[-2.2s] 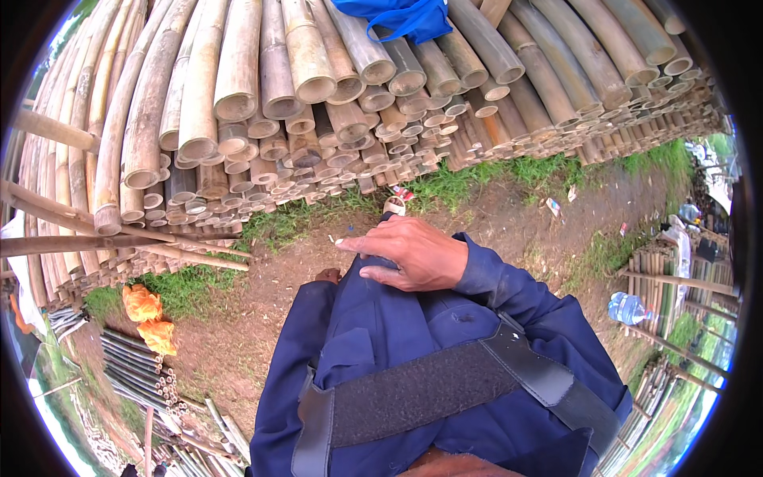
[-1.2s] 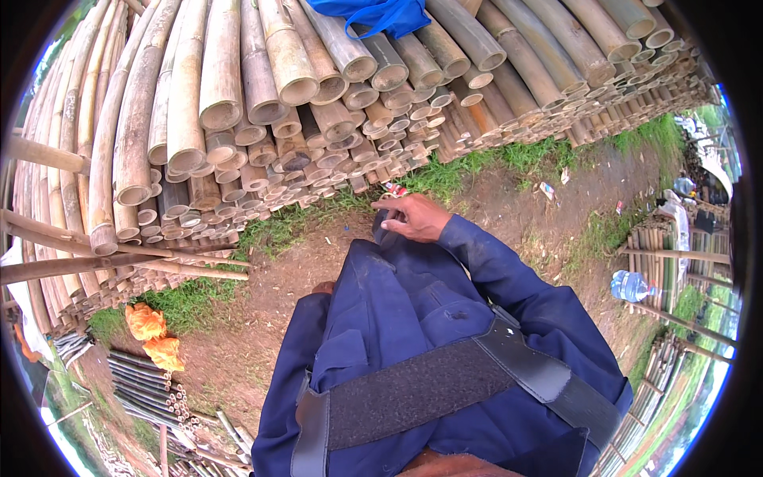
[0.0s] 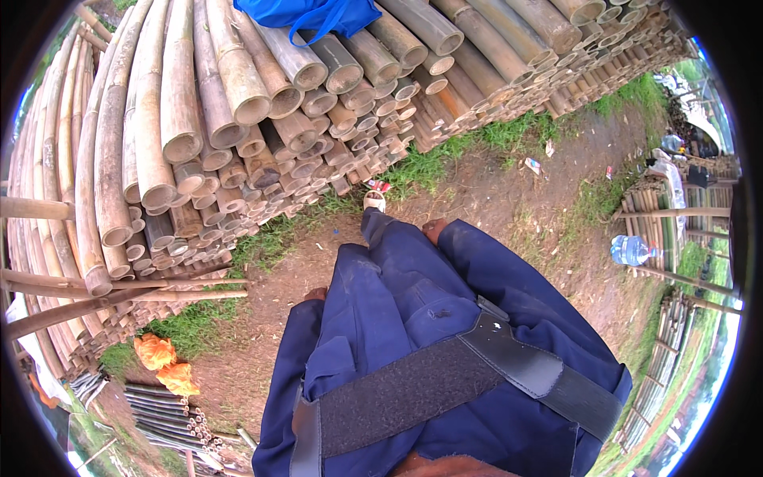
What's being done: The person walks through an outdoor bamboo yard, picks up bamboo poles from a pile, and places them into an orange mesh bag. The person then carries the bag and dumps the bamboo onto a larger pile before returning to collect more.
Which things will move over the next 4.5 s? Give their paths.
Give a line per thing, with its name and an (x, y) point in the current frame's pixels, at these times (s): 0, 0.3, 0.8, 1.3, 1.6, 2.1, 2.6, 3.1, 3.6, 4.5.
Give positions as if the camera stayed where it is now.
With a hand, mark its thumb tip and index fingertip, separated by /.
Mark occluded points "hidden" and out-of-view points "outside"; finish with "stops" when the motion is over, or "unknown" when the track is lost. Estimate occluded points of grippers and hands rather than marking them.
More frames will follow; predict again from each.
left hand: (327, 287)/(327, 290) (332, 289)/(332, 292) (329, 284)/(331, 285) (334, 288)/(330, 288) (331, 286)/(328, 287) (328, 258)/(328, 261) (329, 270)/(330, 271) (374, 341)/(374, 342) (411, 309)/(415, 307) (304, 390)/(310, 384)
right hand: (424, 233)/(420, 233) (426, 240)/(422, 237) (427, 240)/(423, 237) (426, 241)/(424, 239) (424, 244)/(421, 241) (435, 251)/(432, 248) (434, 249)/(429, 243) (368, 188)/(365, 186) (324, 235)/(325, 234) (243, 297)/(246, 291)

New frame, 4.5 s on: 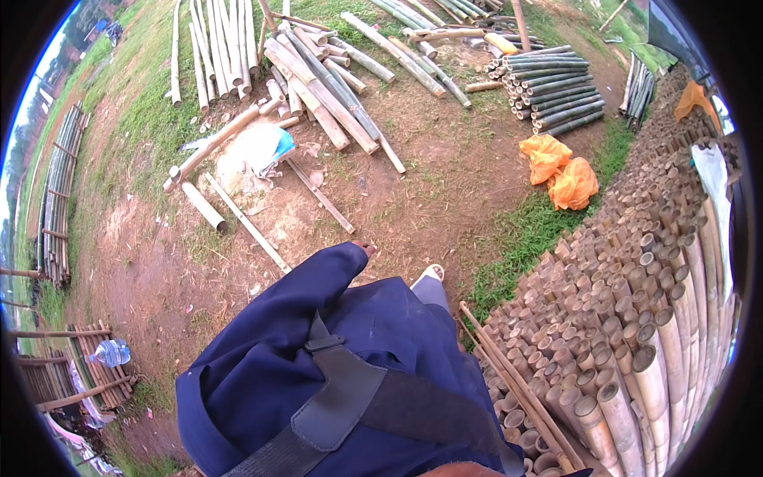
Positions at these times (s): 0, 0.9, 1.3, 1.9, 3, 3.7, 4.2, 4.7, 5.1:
thick tan bamboo pole with green node: (324, 95) (324, 95) (324, 95) (324, 95) (314, 87) (358, 61) (394, 55) (397, 35) (415, 53)
left hand: (375, 248)/(370, 250) (379, 191)/(380, 199) (381, 183)/(383, 191) (403, 135)/(405, 143) (338, 118)/(354, 116) (342, 100)/(352, 108) (385, 44)/(381, 61) (374, 32)/(356, 37) (373, 108)/(362, 117)
right hand: (453, 339)/(452, 340) (489, 156)/(487, 167) (476, 112)/(481, 117) (432, 55)/(437, 61) (297, 72)/(289, 80) (353, 32)/(340, 36) (453, 43)/(449, 35) (408, 44)/(414, 43) (413, 57)/(423, 55)

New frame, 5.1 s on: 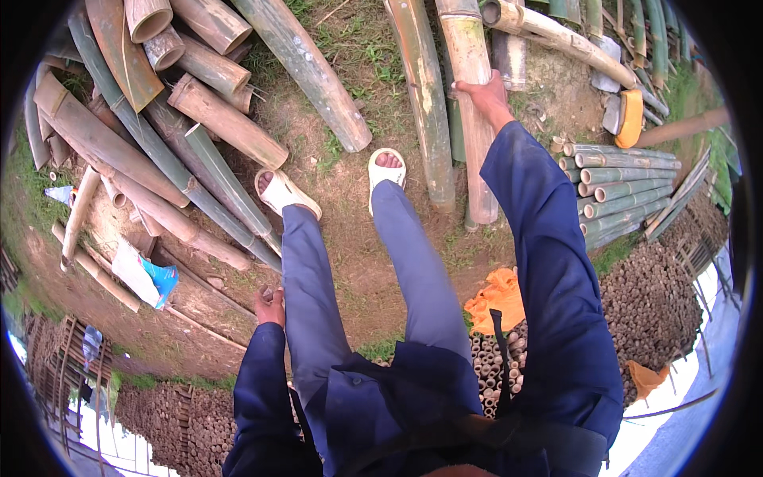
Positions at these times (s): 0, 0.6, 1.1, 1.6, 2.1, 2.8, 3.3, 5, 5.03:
thick tan bamboo pole with green node: (471, 66) (429, 25) stops
thick peach-tan bamboo pole: (149, 200) (149, 200) (149, 200) (167, 158) (133, 188) (334, 240) outside outside outside
left hand: (281, 289)/(263, 285) (309, 289)/(297, 285) (298, 281)/(297, 275) (281, 282)/(280, 275) (210, 254)/(228, 217) (303, 244)/(307, 227) outside (180, 225)/(186, 222) (178, 223)/(184, 221)
right hand: (454, 86)/(487, 74) (408, 100)/(419, 78) (116, 165)/(93, 174) (107, 119)/(104, 139) (94, 166)/(93, 190) (490, 315)/(501, 267) (440, 152)/(484, 122) (163, 145)/(157, 134) (161, 134)/(156, 122)

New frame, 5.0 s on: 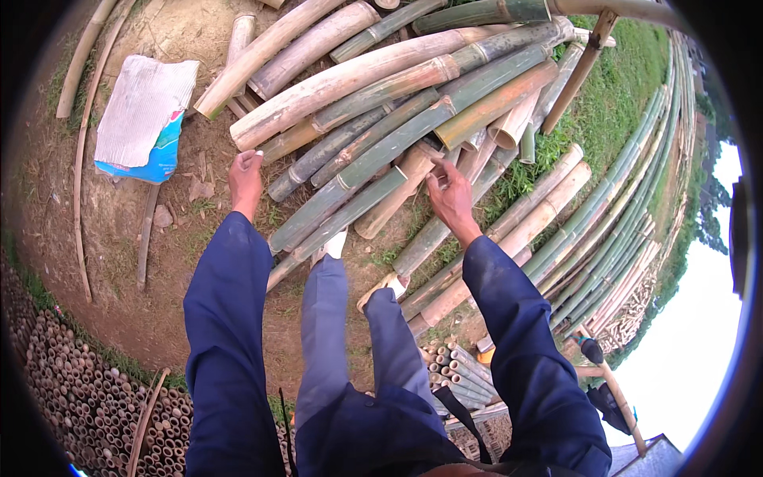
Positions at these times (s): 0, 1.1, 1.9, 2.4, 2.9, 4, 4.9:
slender green bamboo pole: (399, 141) (389, 169) (448, 298) (493, 262) (459, 264) (475, 248) (475, 248)
mottled grey-green bamboo pole: (337, 143) (337, 143) (337, 143) (337, 143) (337, 143) (337, 143) (333, 120)
left hand: (265, 160)/(258, 159) (298, 270)/(288, 252) (458, 335)/(472, 327) (429, 306)/(455, 288) (271, 304)/(271, 280) (292, 179)/(279, 164) (280, 191)/(268, 170)
right hand: (434, 172)/(436, 158) (398, 153)/(388, 145) (431, 390)/(441, 384) (461, 282)/(464, 282) (451, 261)/(461, 262) (450, 242)/(460, 237) (426, 251)/(455, 255)

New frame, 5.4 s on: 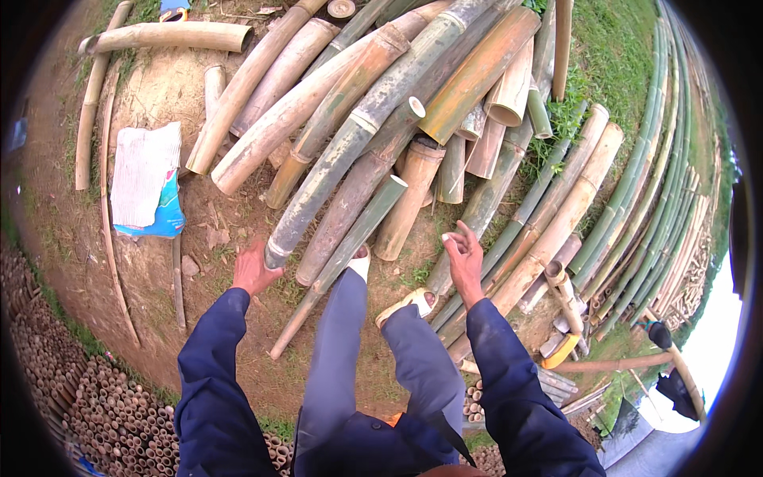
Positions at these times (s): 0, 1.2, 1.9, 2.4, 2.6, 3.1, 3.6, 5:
mottled grey-green bamboo pole: (367, 119) (490, 313) (494, 256) (485, 259) (496, 231) stops
thick pale green blotchy bamboo pole: (491, 191) (491, 191) (491, 191) (491, 191) (491, 191) (481, 194) (513, 183) (467, 273)
left hand: (280, 270)/(267, 251) (274, 429)/(265, 412) (467, 325)/(451, 307) (428, 353)/(431, 328) (425, 310)/(418, 305) (314, 291)/(311, 278) (491, 246)/(468, 227) (485, 324)/(467, 308)
right hand: (444, 239)/(460, 223) (430, 310)/(429, 291) (512, 339)/(522, 333) (474, 356)/(484, 350) (466, 318)/(475, 309) (436, 252)/(465, 251) (462, 289)/(484, 277) (399, 422)/(424, 414)

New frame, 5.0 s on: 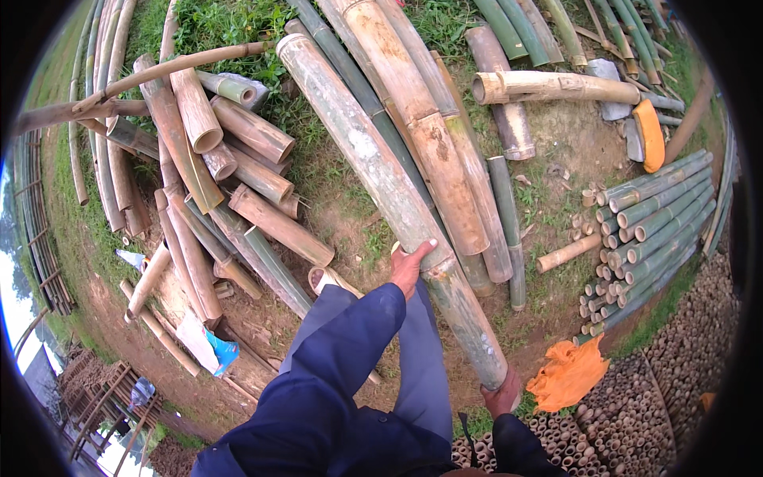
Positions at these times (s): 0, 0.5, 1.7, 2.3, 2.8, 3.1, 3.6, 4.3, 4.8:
thick pale green blotchy bamboo pole: (399, 203) (390, 142) (355, 84) stops
short orange-green bamboo piece: (176, 134) (176, 134) (176, 134) (193, 140) (226, 225) (261, 296) (277, 314) (278, 338) (278, 338)
short cream bamboo tube: (194, 107) (194, 107) (194, 107) (207, 105) (259, 159) (288, 222) (289, 285) (276, 319) (276, 319)
left hand: (433, 241)/(421, 235) (338, 224)/(308, 216) (231, 239)/(228, 241) (238, 186)/(217, 196) (262, 294)/(265, 276) (299, 360)/(295, 339) (298, 362)/(296, 352) (315, 346)/(300, 346) (300, 284)/(296, 274)
right hand: (483, 386)/(506, 363) (437, 268)/(466, 247) (214, 119)/(255, 85) (215, 128)/(241, 115) (283, 212)/(294, 198) (306, 289)/(313, 271) (299, 351)/(309, 334) (278, 229)/(289, 216) (337, 215)/(343, 201)

